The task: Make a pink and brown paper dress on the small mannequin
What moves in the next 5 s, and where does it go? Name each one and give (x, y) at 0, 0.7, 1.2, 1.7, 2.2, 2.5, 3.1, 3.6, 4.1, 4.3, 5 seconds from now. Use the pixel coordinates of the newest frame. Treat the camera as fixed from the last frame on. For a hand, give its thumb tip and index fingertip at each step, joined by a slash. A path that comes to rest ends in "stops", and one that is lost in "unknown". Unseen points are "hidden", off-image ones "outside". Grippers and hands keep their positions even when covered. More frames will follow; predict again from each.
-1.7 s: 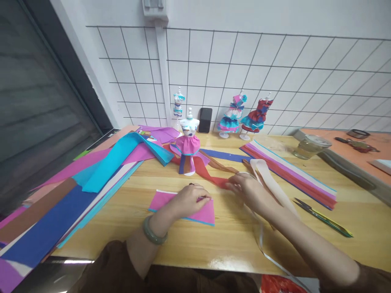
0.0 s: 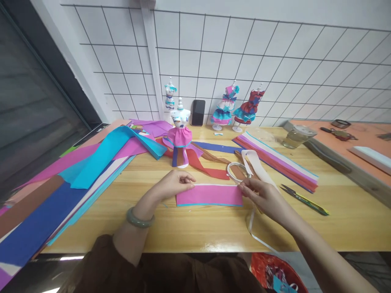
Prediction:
pink paper sheet with blue edge: (209, 195) (209, 192) (208, 199) (215, 205) stops
short brown paper strip: (241, 160) (241, 160) (241, 160) (257, 177) (254, 175) (249, 172) (210, 174) (213, 181) (198, 188) (202, 190) (211, 195)
long off-white paper strip: (264, 175) (264, 175) (264, 175) (264, 175) (264, 175) (264, 175) (264, 175) (264, 175) (264, 175) (264, 175) (240, 150)
thin white tape backing strip: (211, 185) (208, 182) (207, 189) (225, 199) stops
left hand: (196, 186)/(196, 183) (188, 170)/(186, 164) (188, 179)/(190, 169) (184, 172)/(185, 165) (192, 171)/(193, 168) (192, 171)/(197, 163) (205, 190)/(199, 190) (204, 190)/(196, 192) (205, 199)/(199, 198) (205, 200)/(198, 197) (202, 191)/(195, 191)
right hand: (240, 187)/(241, 194) (247, 196)/(241, 195) (245, 197)/(239, 195) (268, 188)/(261, 185) unknown

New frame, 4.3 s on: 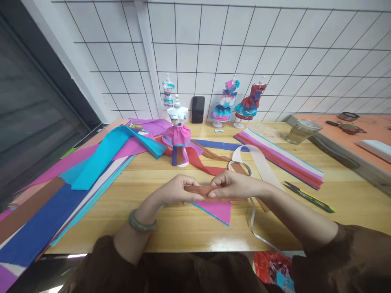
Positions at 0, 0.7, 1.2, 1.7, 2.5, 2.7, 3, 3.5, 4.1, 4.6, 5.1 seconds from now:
short brown paper strip: (200, 190) (210, 195) (210, 197) (208, 194) (208, 187) (210, 187) (210, 187) (207, 185) (203, 184) (208, 199) (207, 184)
long off-white paper strip: (266, 171) (242, 149) (230, 137) (206, 147) stops
white tape roll: (239, 168) (239, 168) (239, 168) (239, 168) (243, 170) (254, 169) (262, 167) stops
long brown paper strip: (240, 171) (240, 171) (240, 171) (240, 171) (254, 184) (264, 184) (271, 185) stops
left hand: (204, 199)/(198, 197) (202, 191)/(195, 190) (202, 193)/(199, 191) (201, 192)/(199, 189) (196, 181)/(193, 182) (196, 181)/(193, 182) (196, 181)/(193, 182) (195, 179)/(192, 179) (193, 180)/(192, 179) (197, 198)/(200, 195) (189, 172)/(190, 167)

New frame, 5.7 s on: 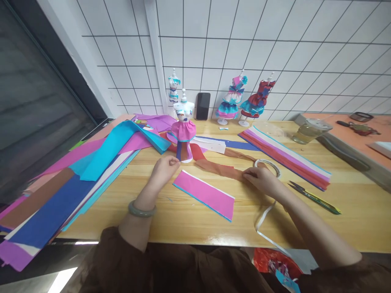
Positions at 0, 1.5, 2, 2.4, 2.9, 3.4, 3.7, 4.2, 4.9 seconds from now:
pink paper sheet with blue edge: (204, 194) (204, 197) (204, 193) (211, 212) (210, 221) (211, 210) (211, 204) stops
short brown paper strip: (220, 169) (235, 177) stops
thin white tape backing strip: (208, 184) (207, 183) (209, 183) (211, 194) (218, 213) (198, 175) hidden hidden hidden
left hand: (183, 163)/(181, 163) (191, 165)/(185, 161) (189, 161)/(186, 158) (198, 175)/(201, 164) (199, 179)/(204, 164) (197, 172)/(199, 159) (196, 172)/(200, 153) (195, 173)/(202, 155) (195, 173)/(202, 156)
right hand: (244, 175)/(242, 179) (216, 196)/(219, 201) (225, 202)/(230, 208) (216, 187)/(213, 184) (203, 177)/(197, 178) (204, 177)/(201, 180) (200, 172)/(196, 174) stops

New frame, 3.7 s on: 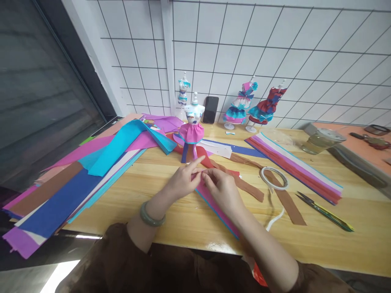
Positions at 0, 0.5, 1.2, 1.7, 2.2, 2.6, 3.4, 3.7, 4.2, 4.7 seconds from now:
left hand: (201, 175)/(206, 156) (201, 175)/(208, 158) (201, 176)/(209, 159) (200, 176)/(209, 160) (201, 177)/(209, 160) (203, 175)/(208, 173) (203, 174)/(205, 177) stops

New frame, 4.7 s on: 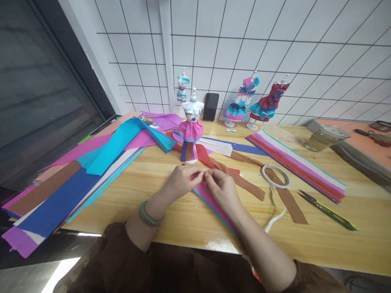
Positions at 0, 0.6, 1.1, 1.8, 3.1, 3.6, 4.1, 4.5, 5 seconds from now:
pink paper sheet with blue edge: (213, 206) (213, 205) (213, 205) (213, 205) (211, 198) (211, 194) stops
thin white tape backing strip: hidden hidden hidden hidden (247, 204) (245, 195) stops

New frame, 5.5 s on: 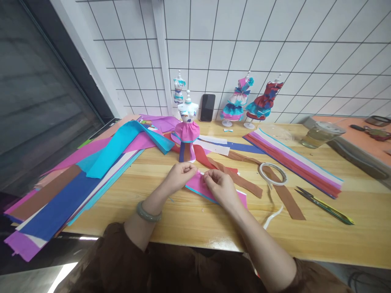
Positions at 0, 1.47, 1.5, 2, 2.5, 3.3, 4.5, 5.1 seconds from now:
pink paper sheet with blue edge: (206, 189) (209, 183) (209, 184) (205, 179) (207, 182) (204, 187) (209, 190) (205, 189)
thin white tape backing strip: (240, 192) (245, 190) (247, 191) (266, 194) (277, 187) (335, 185) (258, 153) (258, 153)
left hand: (198, 169)/(197, 175) (189, 162)/(187, 167) (189, 162)/(187, 167) (189, 164)/(186, 170) (186, 164)/(184, 169) (186, 166)/(185, 168) (186, 169)/(187, 165) (184, 169)/(180, 166)
right hand: (205, 176)/(203, 181) (267, 201)/(269, 213) (268, 202)/(271, 213) (299, 205)/(300, 217) (326, 202)/(330, 210) (357, 198)/(370, 210) (244, 188)/(233, 177) (229, 217)/(218, 209)

